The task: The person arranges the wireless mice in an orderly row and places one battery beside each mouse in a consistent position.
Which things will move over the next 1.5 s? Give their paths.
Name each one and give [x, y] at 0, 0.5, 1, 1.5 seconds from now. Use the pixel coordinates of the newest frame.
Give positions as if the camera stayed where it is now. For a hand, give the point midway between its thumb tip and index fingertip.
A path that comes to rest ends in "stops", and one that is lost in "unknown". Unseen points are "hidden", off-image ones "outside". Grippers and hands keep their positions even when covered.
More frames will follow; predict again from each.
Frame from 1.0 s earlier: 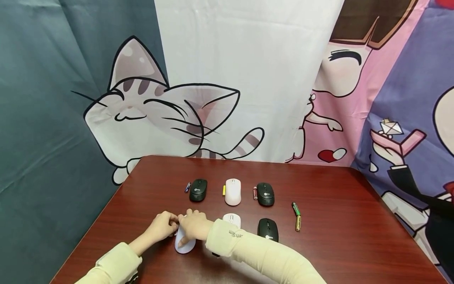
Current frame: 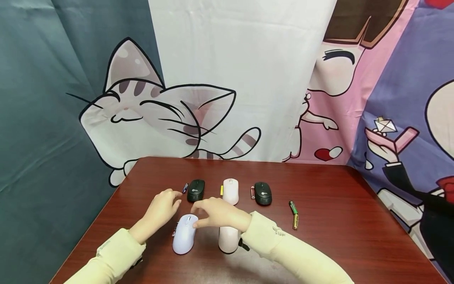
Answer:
left hand: [179, 200] [205, 195] [235, 198] [261, 207]
right hand: [192, 222] [223, 212] [260, 202] [284, 190]

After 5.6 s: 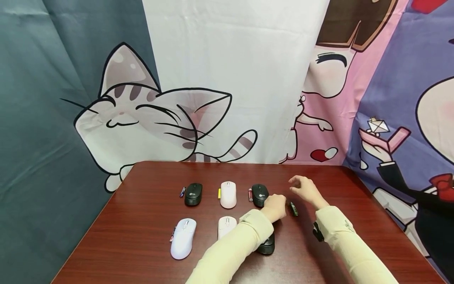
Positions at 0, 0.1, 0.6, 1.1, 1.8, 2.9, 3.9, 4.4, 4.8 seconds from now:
gold battery: hidden hidden hidden [241, 197] [223, 203] [212, 220] [216, 230] stops
left hand: [283, 211] [281, 211] [260, 204] [241, 200] [224, 207] [211, 227] [215, 234] stops
right hand: [291, 187] [289, 187] [283, 187] [276, 188] [257, 194] [226, 229] [223, 236] stops

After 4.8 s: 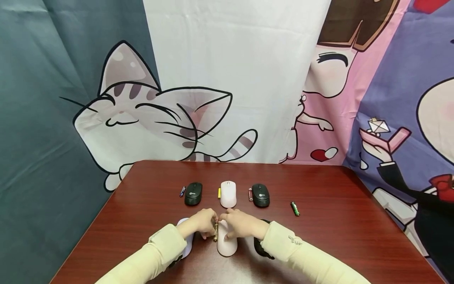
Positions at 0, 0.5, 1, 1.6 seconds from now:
left hand: [216, 231] [216, 218] [232, 200] [261, 195]
right hand: [223, 233] [232, 216] [252, 201] [274, 189]

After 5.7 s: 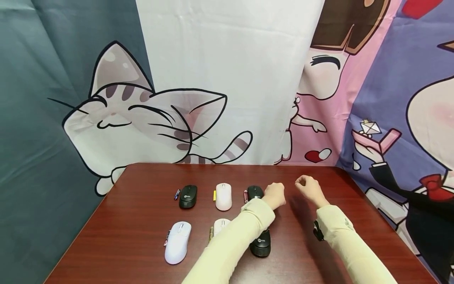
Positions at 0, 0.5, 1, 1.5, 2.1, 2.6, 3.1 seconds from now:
green battery: hidden hidden [252, 207] [245, 217] [240, 231] [242, 237] hidden
left hand: [283, 200] [269, 196] [258, 202] [251, 211] [245, 225] [245, 231] unknown
right hand: [297, 185] [286, 187] [272, 196] [263, 208] [254, 236] [255, 238] unknown

